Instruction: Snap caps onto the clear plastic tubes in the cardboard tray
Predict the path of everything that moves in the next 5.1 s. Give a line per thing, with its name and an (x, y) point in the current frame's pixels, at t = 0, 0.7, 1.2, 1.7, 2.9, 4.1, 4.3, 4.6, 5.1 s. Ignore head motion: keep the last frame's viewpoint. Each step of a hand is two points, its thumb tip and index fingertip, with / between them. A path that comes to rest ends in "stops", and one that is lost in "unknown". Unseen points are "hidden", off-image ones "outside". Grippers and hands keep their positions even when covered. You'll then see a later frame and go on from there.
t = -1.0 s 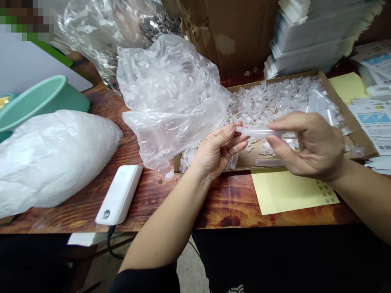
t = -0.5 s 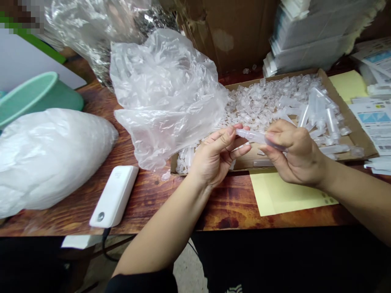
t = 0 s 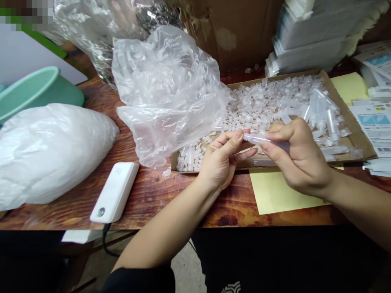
clear plastic tube: (264, 141) (254, 141) (248, 141) (253, 147) (275, 106) (288, 90) stops
clear plastic tube: hidden hidden hidden hidden hidden hidden hidden (295, 115) (291, 134)
left hand: (246, 128)/(244, 136) (247, 130)/(251, 136) (254, 144)/(245, 141) (256, 152)/(250, 147) (235, 142)/(236, 131) (222, 148)/(228, 142) (226, 143)/(230, 136) (253, 145)/(243, 122) (262, 146)/(246, 117)
right hand: (265, 145)/(271, 148) (275, 133)/(281, 135) (271, 130)/(266, 130) (263, 140)/(276, 151) (288, 100)/(297, 110) (224, 133)/(220, 127) (239, 128)/(233, 120) (270, 124)/(269, 130) (271, 140)/(282, 136)

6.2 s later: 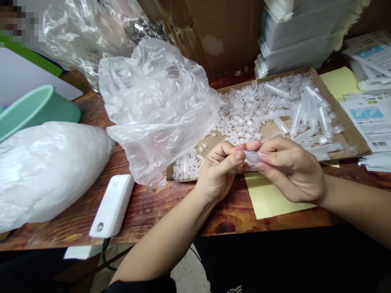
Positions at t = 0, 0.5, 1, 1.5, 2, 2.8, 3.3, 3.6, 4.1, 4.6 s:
clear plastic tube: (252, 156) (219, 132) (231, 143) (245, 154) (246, 155) (252, 157) (291, 115) (313, 91) hidden hidden
clear plastic tube: (228, 162) (228, 162) (228, 162) (228, 162) (228, 162) (228, 162) (228, 162) (228, 162) (243, 150) (262, 133)
left hand: (246, 143)/(238, 158) (220, 127)/(231, 127) unknown
right hand: (259, 169)/(255, 175) (264, 132)/(256, 131) (274, 134)/(266, 134) (260, 153)/(262, 158) (256, 150)/(260, 151) (250, 155)/(261, 162) unknown

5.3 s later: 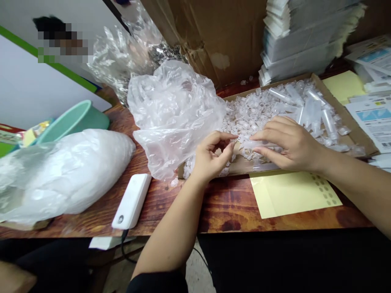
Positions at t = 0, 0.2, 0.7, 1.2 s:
left hand: (235, 144)/(237, 141) (239, 142)/(235, 140) (247, 144)/(240, 137) (244, 158)/(254, 149)
right hand: (255, 149)/(250, 144) (254, 150)/(249, 145) (257, 147)/(251, 142) (259, 150)/(253, 152)

